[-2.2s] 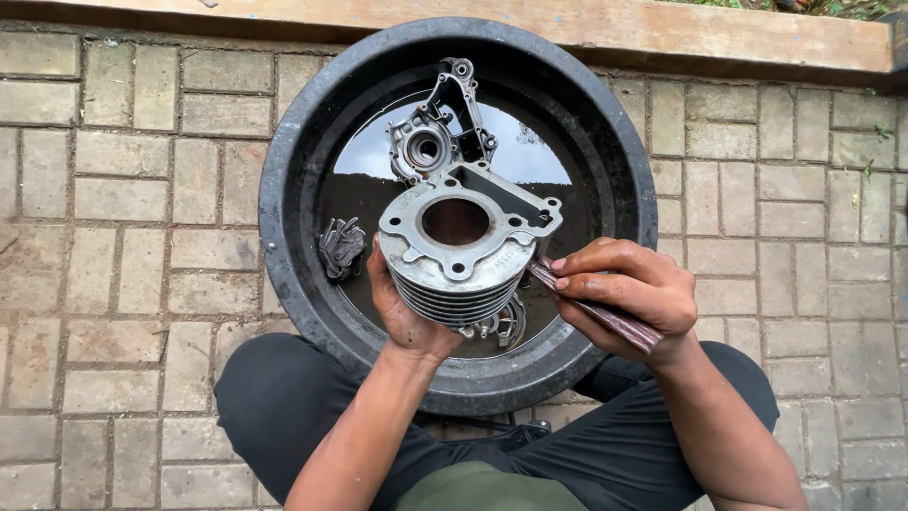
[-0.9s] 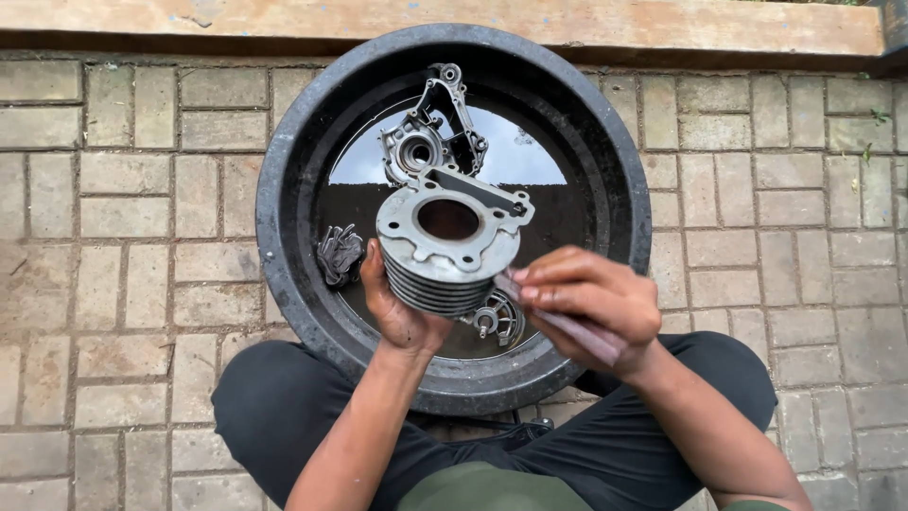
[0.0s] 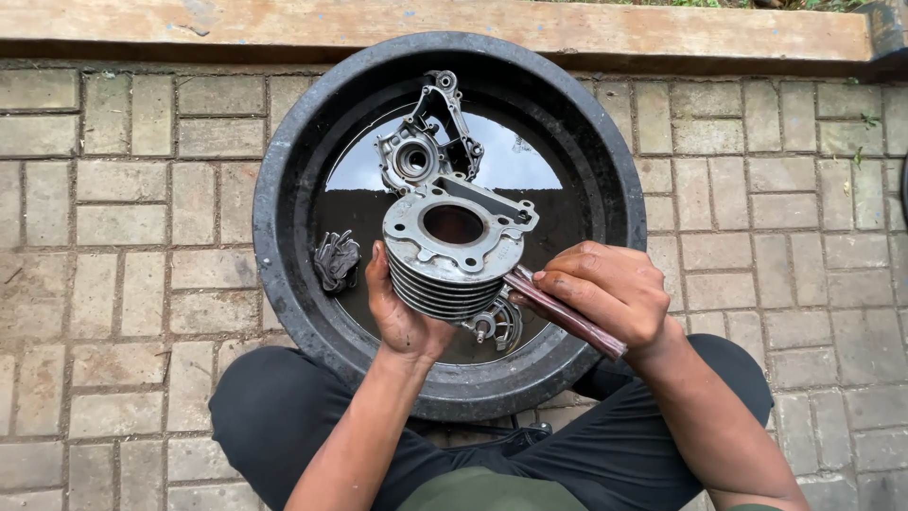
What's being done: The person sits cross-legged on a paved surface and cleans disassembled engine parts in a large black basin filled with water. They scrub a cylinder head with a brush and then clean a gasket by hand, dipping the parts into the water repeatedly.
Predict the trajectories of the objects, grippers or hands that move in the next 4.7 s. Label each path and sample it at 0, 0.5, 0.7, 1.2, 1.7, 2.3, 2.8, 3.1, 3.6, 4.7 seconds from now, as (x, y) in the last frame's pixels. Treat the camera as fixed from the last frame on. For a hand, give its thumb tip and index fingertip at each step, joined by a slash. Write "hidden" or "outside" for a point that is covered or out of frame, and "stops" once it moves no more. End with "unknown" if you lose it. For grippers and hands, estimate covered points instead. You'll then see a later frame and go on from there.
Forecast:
finned metal engine cylinder: (454, 246) (454, 246) (455, 249) (456, 253) (455, 252) (460, 251) (461, 251) (460, 249) (466, 250) (438, 267)
reddish-brown folded scrubbing strip: (566, 314) (565, 319) (574, 312) (584, 291) (558, 320) (560, 317) (558, 320) (568, 308) (569, 316) (519, 327)
left hand: (380, 244)/(416, 208) (383, 245)/(414, 210) (379, 246)/(416, 210) (381, 247)/(422, 207) (383, 241)/(423, 205) (387, 236)/(429, 203) (391, 234)/(434, 201) (386, 236)/(425, 205) (394, 238)/(428, 207) (360, 265)/(408, 223)
right hand: (523, 290)/(538, 287) (547, 299)/(533, 293) (549, 300)/(540, 288) (529, 284)/(546, 281) (520, 300)/(519, 286) (518, 298)/(522, 293) (519, 307)/(518, 301) (530, 290)/(530, 288) (530, 278)/(532, 286) (495, 312)/(505, 346)

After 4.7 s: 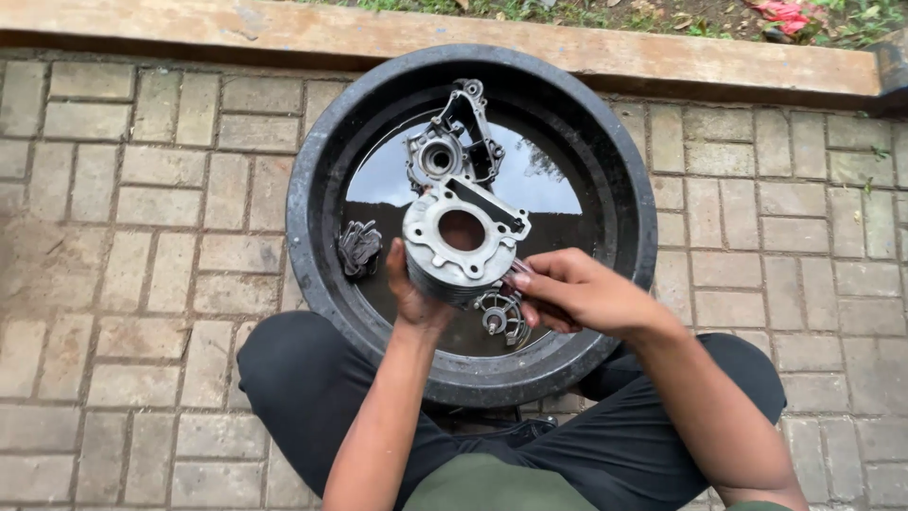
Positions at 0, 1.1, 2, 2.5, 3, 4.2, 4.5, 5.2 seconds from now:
finned metal engine cylinder: (463, 238) (462, 254) (460, 194) (461, 195) (454, 200) (476, 218) (496, 245) (498, 279)
reddish-brown folded scrubbing strip: (536, 288) (532, 320) (495, 245) (501, 241) (493, 253) (535, 288) (550, 312) (542, 326)
left hand: (393, 229)/(437, 198) (365, 245)/(445, 225) (400, 188)/(444, 164) (404, 191)/(448, 168) (389, 198)/(427, 174) (408, 210)/(432, 200) (443, 234)/(468, 194) (475, 259)/(474, 248)
right hand: (515, 273)/(522, 306) (515, 294)/(536, 332) (494, 235)/(485, 262) (503, 239)/(495, 266) (497, 247)/(485, 275) (541, 234)/(526, 282) (524, 255)/(528, 300) (508, 288)/(516, 305)

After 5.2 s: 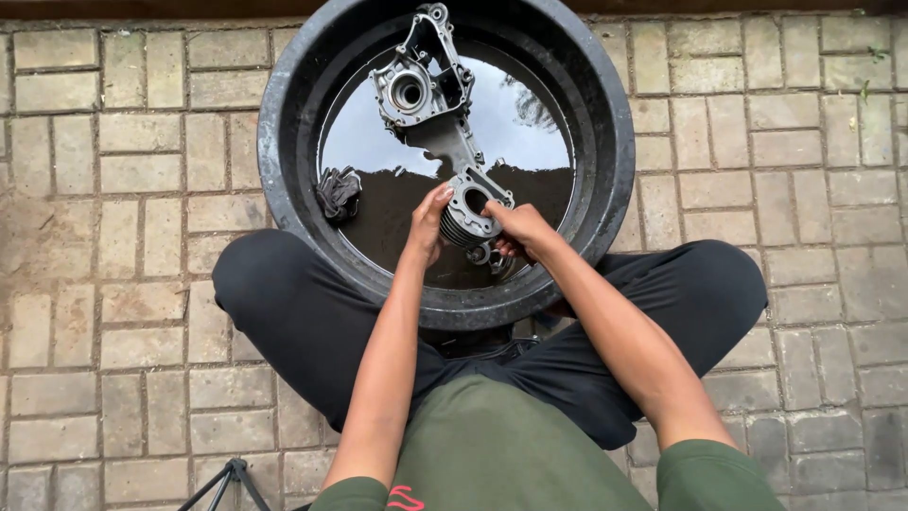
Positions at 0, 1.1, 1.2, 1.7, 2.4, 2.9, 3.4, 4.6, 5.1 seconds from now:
reddish-brown folded scrubbing strip: (519, 248) hidden hidden (511, 249) (502, 233) (504, 228) (502, 235) hidden hidden
left hand: (449, 189)/(450, 181) (497, 245)/(479, 207) (496, 243)/(477, 202) (494, 251)/(475, 200) (487, 252)/(476, 201) stops
right hand: (482, 213)/(493, 232) (486, 224)/(497, 247) (483, 225)/(495, 247) (498, 240)/(496, 247) (501, 232)/(502, 241) (496, 230)/(497, 239) (497, 234)/(498, 241) (495, 238)/(496, 246) (497, 229)/(494, 237)

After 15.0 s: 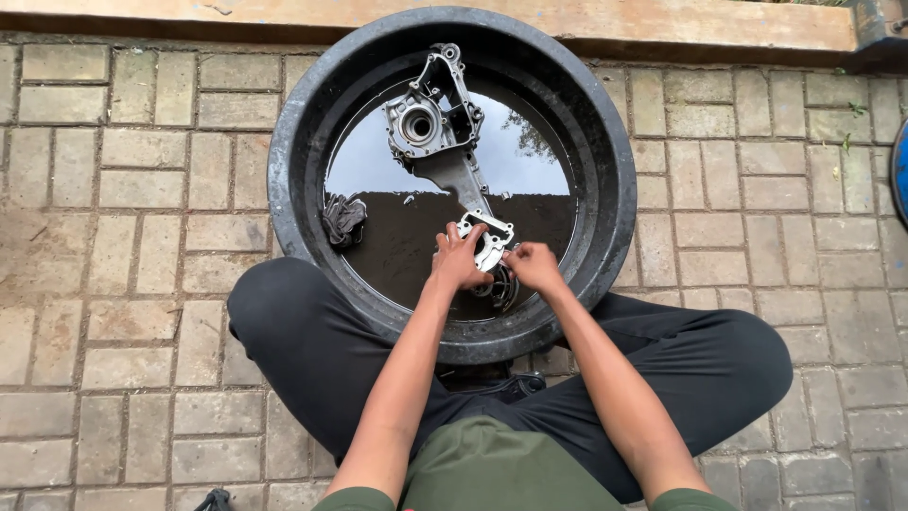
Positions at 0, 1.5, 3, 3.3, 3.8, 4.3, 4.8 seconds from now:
right hand: (503, 256)/(506, 263) (502, 262)/(504, 276) (503, 259)/(502, 272) (506, 258)/(505, 271) (499, 268)/(497, 281) stops

